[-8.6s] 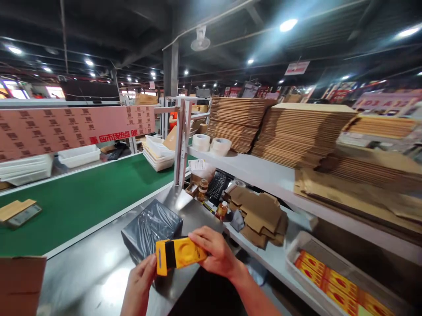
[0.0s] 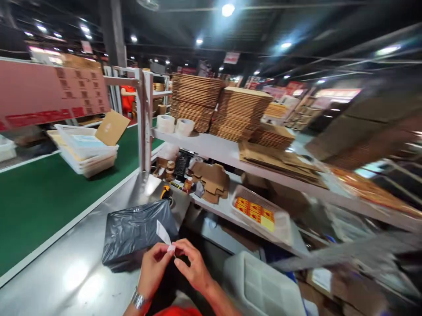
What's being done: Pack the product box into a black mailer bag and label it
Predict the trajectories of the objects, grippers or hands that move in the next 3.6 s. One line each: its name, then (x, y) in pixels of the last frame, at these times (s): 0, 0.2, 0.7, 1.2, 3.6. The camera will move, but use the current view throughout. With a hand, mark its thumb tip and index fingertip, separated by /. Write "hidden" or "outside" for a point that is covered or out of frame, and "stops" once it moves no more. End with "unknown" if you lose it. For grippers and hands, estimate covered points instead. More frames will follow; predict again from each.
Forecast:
white shipping label: (164, 235) (172, 250) (167, 271) (101, 218) (124, 233)
white label backing paper: hidden hidden (185, 262) (207, 241) hidden
left hand: (174, 249)/(174, 253) (186, 269)/(184, 278) (162, 274)/(150, 280) (106, 240)/(106, 222) unknown
right hand: (174, 257)/(170, 249) (181, 268)/(179, 273) (195, 252)/(196, 259) (215, 242)/(214, 245) unknown

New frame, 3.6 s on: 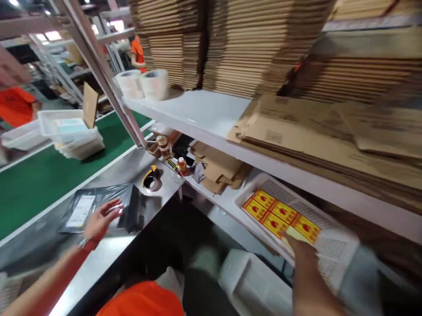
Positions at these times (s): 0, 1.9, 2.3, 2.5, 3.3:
sheet of red and yellow fragile stickers: hidden (297, 255) (146, 266) (131, 259) (93, 265)

